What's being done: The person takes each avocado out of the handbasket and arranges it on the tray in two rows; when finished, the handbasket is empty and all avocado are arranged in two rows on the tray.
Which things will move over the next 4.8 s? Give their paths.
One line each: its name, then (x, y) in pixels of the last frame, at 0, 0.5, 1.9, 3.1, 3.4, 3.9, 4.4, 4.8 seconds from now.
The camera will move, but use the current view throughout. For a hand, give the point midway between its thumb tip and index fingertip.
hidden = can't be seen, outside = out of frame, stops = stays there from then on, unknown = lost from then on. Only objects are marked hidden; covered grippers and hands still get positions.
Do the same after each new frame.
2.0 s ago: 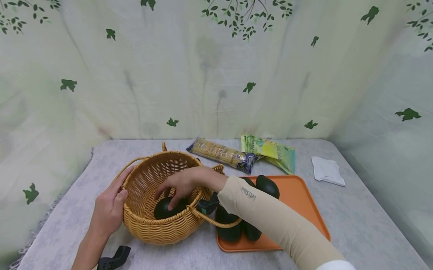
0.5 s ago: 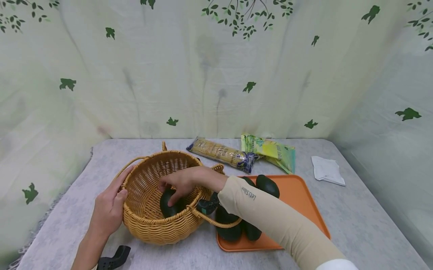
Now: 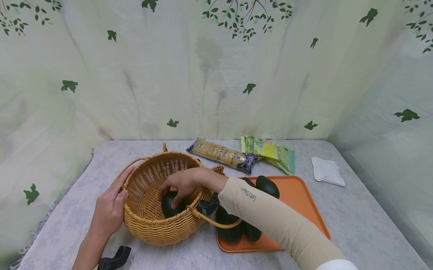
dark green avocado: (173, 204) (155, 211) (152, 213) (159, 214) (160, 213) (161, 213) (156, 206) (157, 202)
right hand: (160, 204) (158, 197) (139, 196) (152, 208) (150, 210) (150, 211) (143, 202) (145, 195)

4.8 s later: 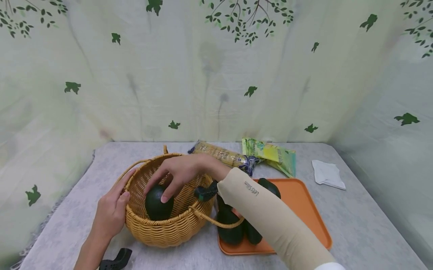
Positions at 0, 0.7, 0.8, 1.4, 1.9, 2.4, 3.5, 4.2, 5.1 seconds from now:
dark green avocado: (159, 203) (169, 188) (170, 187) (183, 181) (200, 184) (220, 193) (258, 211) (276, 218) (277, 224)
right hand: (147, 196) (159, 179) (161, 177) (176, 172) (194, 175) (214, 182) (254, 199) (271, 209) (271, 214)

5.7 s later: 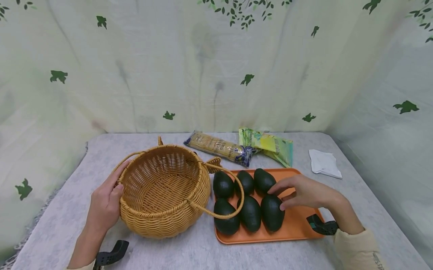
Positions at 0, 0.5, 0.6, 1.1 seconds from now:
dark green avocado: (265, 181) (273, 181) (276, 180) hidden
right hand: (267, 201) (272, 184) (275, 178) unknown

